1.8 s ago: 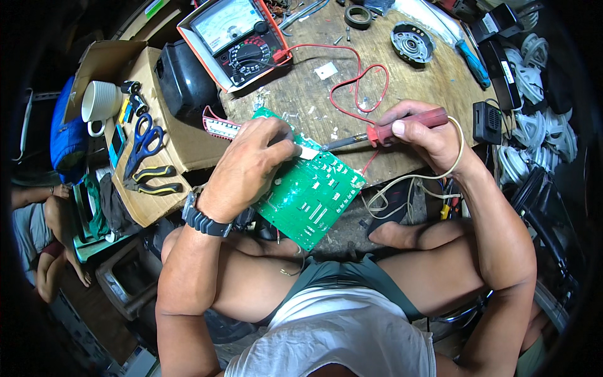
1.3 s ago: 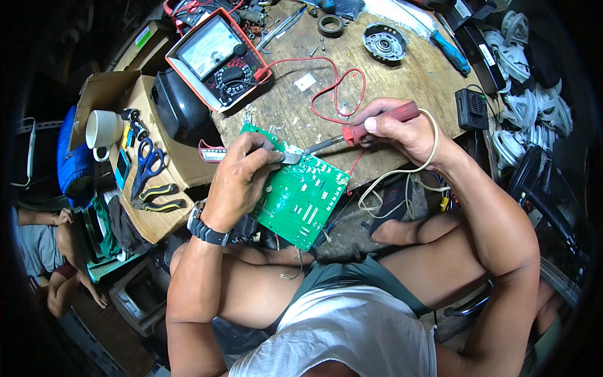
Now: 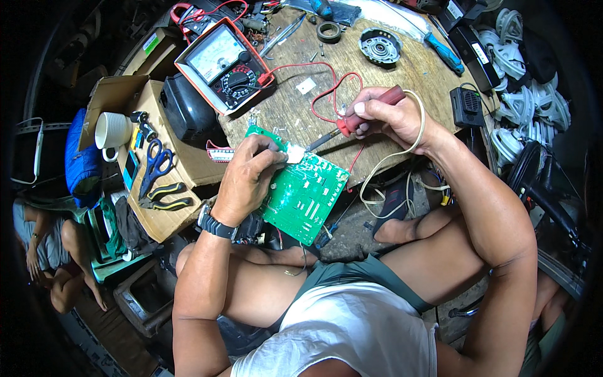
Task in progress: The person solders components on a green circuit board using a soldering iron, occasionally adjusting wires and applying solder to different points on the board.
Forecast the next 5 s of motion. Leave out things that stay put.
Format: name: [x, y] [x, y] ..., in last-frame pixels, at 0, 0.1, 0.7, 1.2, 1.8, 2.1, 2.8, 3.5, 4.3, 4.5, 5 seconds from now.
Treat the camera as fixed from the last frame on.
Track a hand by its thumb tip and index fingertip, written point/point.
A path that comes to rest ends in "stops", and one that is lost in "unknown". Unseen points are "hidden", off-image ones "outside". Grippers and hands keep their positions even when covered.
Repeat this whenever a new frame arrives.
red-handled soldering iron: [355, 121] [355, 120] [357, 122] [360, 124] [363, 123] [364, 123] [365, 123] [362, 117] [363, 117] [368, 106] [363, 121]
right hand: [358, 106]/[350, 116] [358, 106]/[350, 116] [366, 107]/[355, 114] [372, 105]/[361, 114] [374, 104]/[367, 114] [374, 106]/[369, 115] [373, 106]/[371, 115] [366, 98]/[369, 110] [372, 98]/[371, 108] [381, 86]/[374, 98] [372, 102]/[371, 112]

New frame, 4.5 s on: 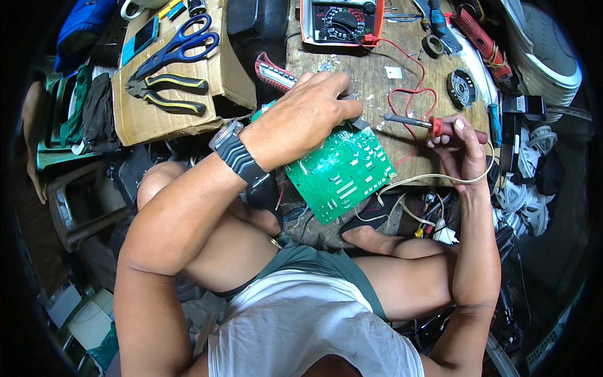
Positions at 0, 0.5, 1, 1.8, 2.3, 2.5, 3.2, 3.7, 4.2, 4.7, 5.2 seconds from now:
red-handled soldering iron: [437, 127] [425, 136] [425, 135] [434, 140] [419, 180] [413, 182] [389, 163] [390, 153] [394, 149] [395, 147] [446, 143]
red utility knife: [306, 90] [311, 90] [315, 87] [316, 112] [317, 128] [322, 130] [325, 134] [326, 130] [322, 127] [323, 130] [320, 124]
left hand: [338, 121]/[350, 114] [338, 129]/[351, 121] [340, 130]/[353, 122] [326, 108]/[338, 97] [330, 132]/[335, 115] [334, 137]/[338, 121] [341, 138]/[344, 125] [345, 131]/[341, 122] [345, 127]/[345, 117] [342, 125]/[338, 115] [342, 121]/[336, 109]
right hand: [459, 122]/[444, 124] [445, 128]/[436, 133] [444, 128]/[437, 132] [448, 158]/[439, 131] [414, 220]/[421, 183] [408, 222]/[415, 189] [378, 199]/[389, 171] [378, 185]/[388, 158] [381, 182]/[393, 156] [380, 180]/[393, 153] [438, 174]/[449, 145]

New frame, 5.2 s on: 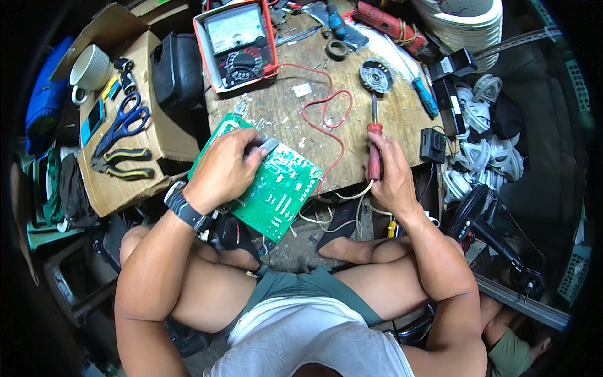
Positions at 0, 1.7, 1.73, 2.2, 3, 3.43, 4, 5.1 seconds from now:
green circuit board: [256, 176] [256, 176] [256, 176] [253, 176] [222, 147] [220, 152] [219, 161] [252, 174]
red-handled soldering iron: [375, 135] [386, 139] stops
red utility knife: [247, 158] [281, 144] [281, 141] [322, 151] [359, 167] [350, 157] [348, 159] [342, 188]
left hand: [263, 150]/[258, 142] [266, 129]/[270, 120] [260, 133]/[259, 123] [237, 197]/[222, 189] [206, 172]/[200, 128] [227, 198]/[219, 163] [232, 210]/[222, 173] [125, 198]/[202, 126]
right hand: [376, 165]/[374, 135] [291, 176]/[273, 122] [297, 167]/[281, 114] [304, 156]/[300, 138] [343, 166]/[330, 134] [337, 164]/[323, 134] [334, 163]/[318, 137] [310, 149]/[299, 151]

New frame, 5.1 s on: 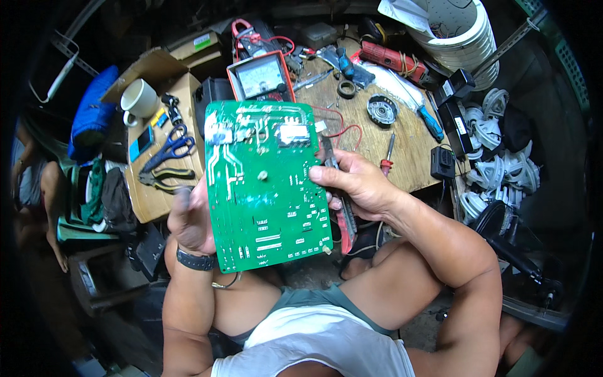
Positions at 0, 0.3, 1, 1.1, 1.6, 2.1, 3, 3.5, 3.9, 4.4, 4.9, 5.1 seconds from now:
green circuit board: [269, 184] [252, 151] [256, 130] [246, 133] [242, 140] [247, 144] [262, 146] [259, 148] [257, 147] [259, 148] [253, 143] [242, 143]
red utility knife: [340, 200] [323, 190] [326, 179] [331, 181] [336, 188] [336, 187] [347, 186] [340, 189] [338, 184] [336, 189] [346, 176] [341, 181]
left hand: [181, 192]/[237, 153] [153, 206]/[222, 148] [258, 188]/[278, 155] [251, 192]/[258, 156] [256, 205]/[272, 180] [258, 203]/[275, 180] [270, 202]/[277, 181] [265, 203]/[279, 185] [263, 201]/[279, 182] [266, 200]/[269, 169] [262, 197]/[267, 173] [259, 195]/[264, 167]
right hand: [313, 169]/[308, 172] [310, 149]/[299, 159] [305, 150]/[302, 145] [319, 155]/[313, 146] [321, 190]/[319, 178] [318, 190]/[315, 180] [328, 190]/[322, 178] [324, 192]/[318, 181] [322, 188]/[319, 179] [319, 191]/[316, 182] [334, 181]/[328, 171] [319, 199]/[313, 183]

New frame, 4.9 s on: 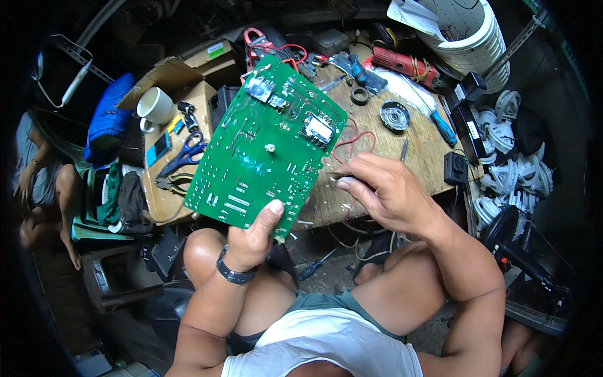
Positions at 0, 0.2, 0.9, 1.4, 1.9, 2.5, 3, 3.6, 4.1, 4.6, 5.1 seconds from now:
green circuit board: [267, 151] [256, 151] [251, 161] [246, 164] [248, 162] [249, 162] [252, 163] [259, 165] [261, 168] [253, 169] [251, 164]
red utility knife: [358, 183] [353, 188] [336, 205] [336, 204] [335, 205] [340, 200] [334, 203] [357, 169] [337, 203] [337, 196] [337, 194]
left hand: [276, 203]/[281, 180] [272, 202]/[278, 174] [279, 211]/[286, 191] [285, 215]/[293, 194] [284, 221]/[287, 191] [276, 210]/[283, 187] [272, 209]/[272, 183] [265, 200]/[267, 171] [265, 200]/[271, 176] [279, 210]/[277, 187] [271, 214]/[280, 194]
right hand: [346, 188]/[340, 179] [331, 205]/[326, 190] [313, 206]/[314, 192] [311, 206]/[312, 189] [314, 210]/[312, 196] [318, 194]/[319, 187] [316, 206]/[318, 193] [336, 165]/[339, 161] [319, 205]/[321, 195] [320, 189]/[325, 183] [320, 190]/[321, 187]

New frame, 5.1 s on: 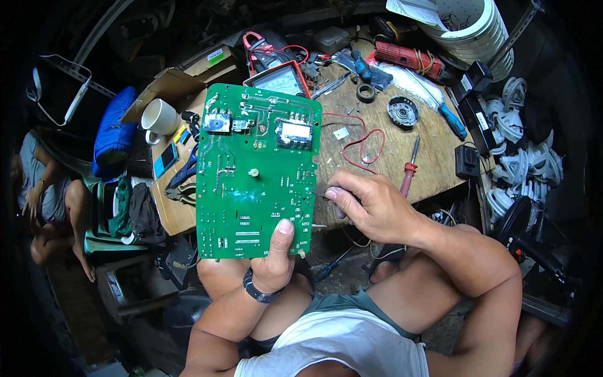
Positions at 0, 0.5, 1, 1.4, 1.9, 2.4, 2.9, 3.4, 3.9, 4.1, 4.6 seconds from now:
green circuit board: [258, 172] [263, 173] [247, 176] [245, 182] [247, 182] [251, 180] [258, 174] [268, 177] [272, 177] [271, 178] [264, 180]
red utility knife: [349, 198] [352, 201] [346, 208] [341, 215] [343, 213] [344, 212] [349, 208] [354, 203] [367, 199] [367, 199] [362, 204]
left hand: [282, 222]/[290, 201] [284, 224]/[294, 205] [287, 224]/[284, 195] [295, 230]/[306, 199] [292, 229]/[303, 198] [295, 229]/[302, 200] [276, 215]/[279, 184] [272, 211]/[276, 184] [283, 212]/[285, 185] [284, 214]/[285, 185] [289, 219]/[287, 193]
right hand: [331, 195]/[332, 192] [332, 200]/[327, 192] [336, 202]/[325, 185] [319, 216]/[312, 192] [319, 217]/[316, 193] [321, 216]/[318, 195] [327, 201]/[322, 178] [328, 212]/[334, 192] [337, 211]/[342, 199] [336, 211]/[339, 198] [328, 211]/[333, 200]

